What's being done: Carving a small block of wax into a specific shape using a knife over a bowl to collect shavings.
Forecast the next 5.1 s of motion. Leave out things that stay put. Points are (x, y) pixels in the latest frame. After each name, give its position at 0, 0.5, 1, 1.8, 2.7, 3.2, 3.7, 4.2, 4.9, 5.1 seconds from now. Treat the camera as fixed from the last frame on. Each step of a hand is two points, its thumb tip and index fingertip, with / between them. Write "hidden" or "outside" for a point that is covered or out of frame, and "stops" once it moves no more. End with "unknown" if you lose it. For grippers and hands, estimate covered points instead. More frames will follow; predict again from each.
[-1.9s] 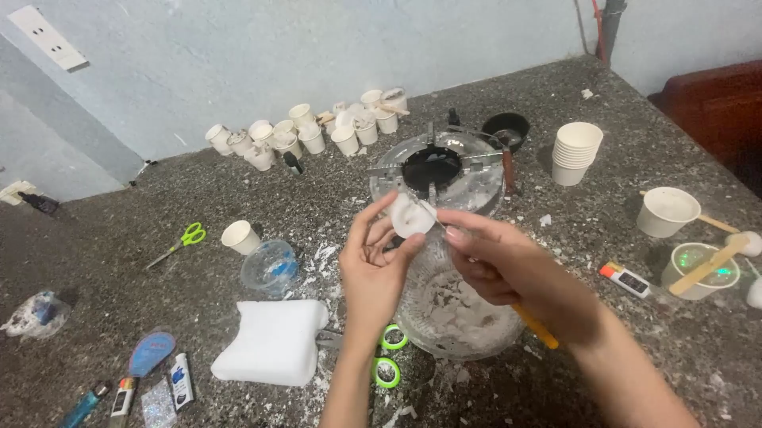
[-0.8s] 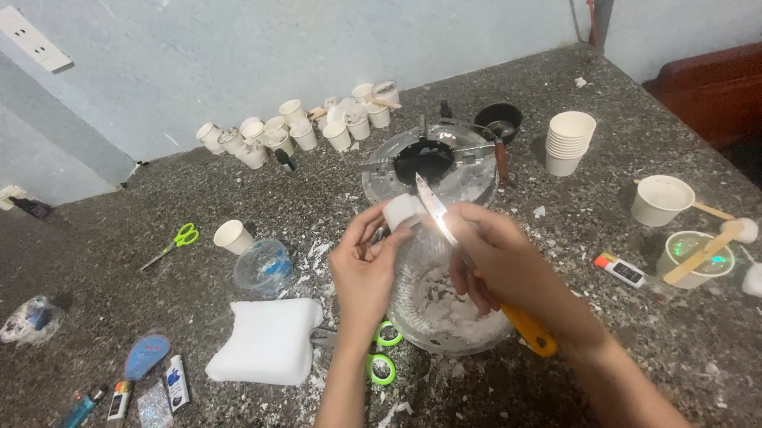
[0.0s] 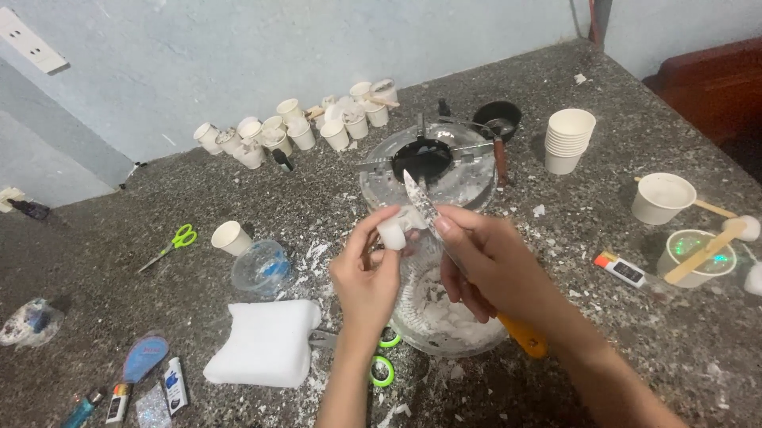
small white wax piece: (399, 228) (394, 229) (395, 226) (370, 215) (372, 221) (372, 217) (370, 208) (379, 208) (389, 215) (387, 211)
knife with yellow-orange handle: (442, 237) (428, 231) (423, 231) (405, 229) (406, 239) (406, 238) (413, 227) (416, 224) (436, 215) (437, 208)
left hand: (395, 243)/(395, 211) (394, 242)/(390, 211) (404, 238)/(392, 208) (377, 228)/(365, 200) (383, 227)/(368, 200) (385, 225)/(371, 199) (386, 219)/(369, 203) (394, 225)/(377, 206) (395, 226)/(388, 208) (388, 223)/(390, 212)
right hand: (448, 226)/(413, 222) (435, 234)/(404, 212) (432, 234)/(408, 212) (423, 240)/(404, 221) (420, 252)/(395, 236) (421, 246)/(391, 237) (429, 241)/(407, 228) (432, 243)/(417, 226) (446, 228)/(433, 213) (446, 224)/(432, 214)

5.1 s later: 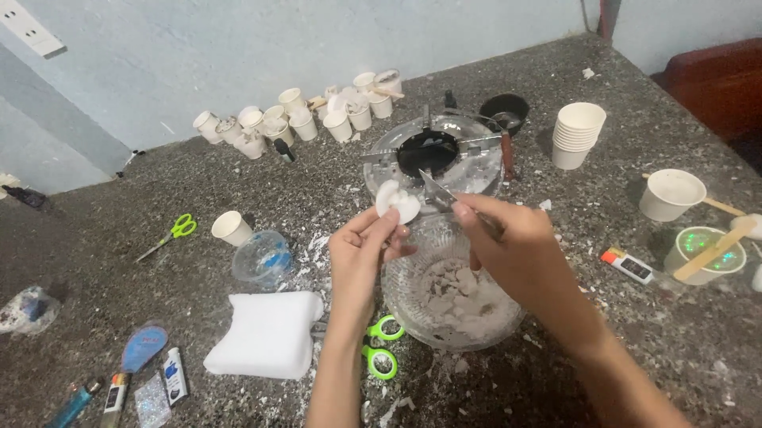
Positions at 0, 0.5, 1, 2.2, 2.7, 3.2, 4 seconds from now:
small white wax piece: (396, 203) (389, 199) (393, 201) (391, 217) (395, 224) (420, 215) (418, 227)
knife with yellow-orange handle: (448, 201) (430, 213) (432, 212) (430, 222) (434, 229) (444, 247) (459, 225)
left hand: (397, 215)/(399, 204) (376, 205)/(387, 201) (383, 210)/(382, 199) (373, 206)/(401, 227) (381, 209)/(401, 220) (413, 225)/(415, 223) (399, 227)/(424, 207)
right hand: (457, 217)/(442, 207) (446, 231)/(438, 209) (444, 224)/(442, 210) (450, 227)/(441, 227) (462, 228)/(454, 233) (425, 268)/(421, 193) (440, 253)/(433, 209)

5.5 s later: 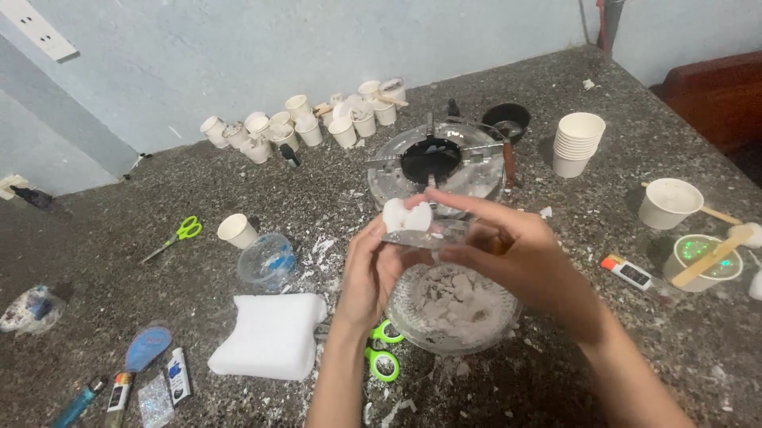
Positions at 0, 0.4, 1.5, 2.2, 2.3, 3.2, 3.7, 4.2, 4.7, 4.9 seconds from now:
left hand: (384, 224)/(418, 200) (390, 229)/(413, 198) (396, 232)/(422, 200) (398, 235)/(422, 200) (397, 235)/(421, 198) (402, 234)/(424, 203) (416, 234)/(426, 202) stops

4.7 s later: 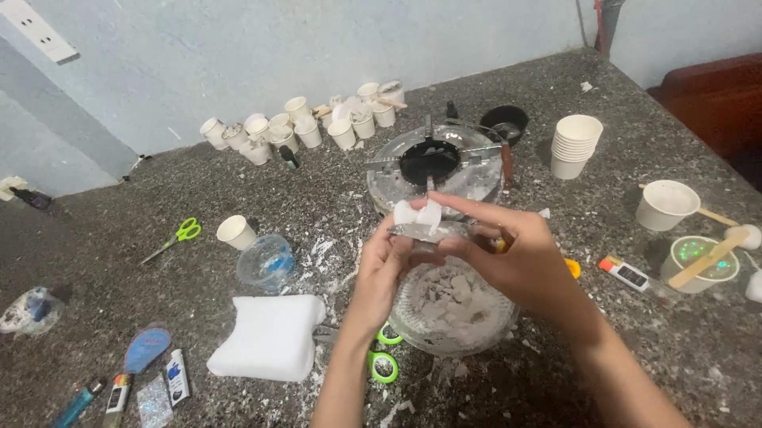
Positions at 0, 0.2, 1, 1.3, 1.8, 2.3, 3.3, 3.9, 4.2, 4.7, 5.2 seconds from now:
small white wax piece: (417, 216) (416, 217) (415, 224) (413, 227) (407, 233) (391, 222) (413, 215) (416, 218) (415, 217) (415, 213) (400, 212)
knife with yellow-orange handle: (437, 233) (437, 232) (439, 233) (440, 237) (433, 244) (447, 219) (448, 214) (447, 218) (444, 213) (452, 203) (445, 209)
left hand: (412, 236)/(428, 204) (411, 237)/(428, 206) (403, 239)/(430, 215) (397, 236)/(426, 215) (380, 229)/(429, 214) (365, 217)/(402, 203) (417, 232)/(411, 195) (422, 236)/(413, 196) (421, 237)/(410, 200) (406, 221)/(415, 194) (390, 221)/(406, 195)
right hand: (441, 249)/(435, 196) (441, 248)/(434, 195) (443, 253)/(436, 209) (444, 257)/(434, 216) (437, 255)/(428, 228) (442, 233)/(432, 202) (442, 233)/(433, 192) (443, 226)/(439, 194) (444, 229)/(440, 198) (465, 214)/(444, 180) (454, 222)/(432, 184)

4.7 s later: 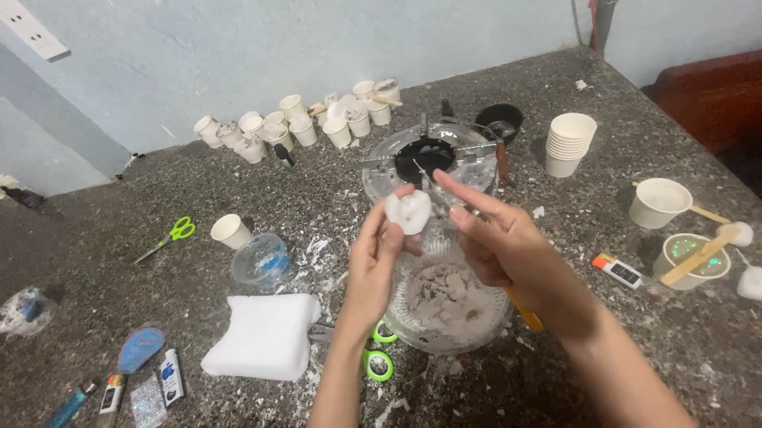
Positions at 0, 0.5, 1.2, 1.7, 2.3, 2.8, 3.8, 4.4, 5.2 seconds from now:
small white wax piece: (408, 212) (393, 210) (396, 214) (395, 216) (395, 216) (392, 216) (387, 210) (382, 220) (377, 214)
knife with yellow-orange handle: (444, 202) (437, 208) (421, 229) (422, 228) (431, 217) (425, 232) (423, 233) (418, 242) (427, 221)
left hand: (398, 220)/(408, 192) (382, 220)/(399, 194) (380, 220)/(399, 198) (381, 220)/(403, 204) (377, 224)/(400, 204) (374, 224)/(397, 207) (374, 218)/(384, 197) (370, 221)/(384, 202) (373, 217)/(384, 195)
right hand: (457, 213)/(436, 178) (446, 221)/(424, 182) (428, 246)/(412, 198) (428, 244)/(411, 197) (439, 235)/(414, 195) (430, 249)/(407, 204) (434, 249)/(415, 196) (431, 259)/(408, 223) (435, 236)/(407, 196)

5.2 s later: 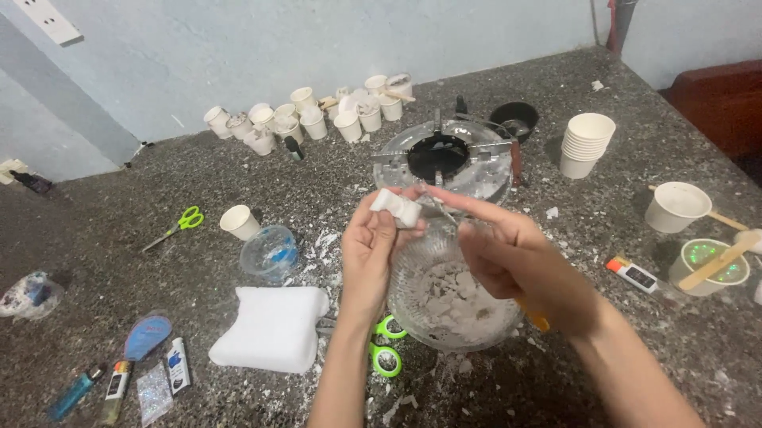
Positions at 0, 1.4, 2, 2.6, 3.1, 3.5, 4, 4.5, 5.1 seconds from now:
small white wax piece: (395, 208) (397, 225) (397, 230) (397, 239) (398, 212) (406, 194) (409, 201) (410, 204) (410, 207)
knife with yellow-orange handle: (449, 216) (455, 239) (441, 246) (438, 241) (436, 236) (433, 226) (433, 229) (435, 230) (439, 227)
left hand: (392, 211)/(402, 189) (406, 224)/(399, 202) (413, 227)/(404, 213) (409, 232)/(403, 219) (404, 221)/(405, 187) (404, 215)/(403, 176) (431, 229)/(409, 180) (429, 228)/(407, 185) (434, 231)/(411, 187)
right hand: (460, 231)/(427, 191) (465, 246)/(418, 216) (455, 256)/(419, 218) (452, 255)/(422, 223) (444, 251)/(422, 195) (443, 242)/(431, 188) (440, 242)/(429, 188) (440, 247)/(426, 187) (447, 246)/(432, 201)

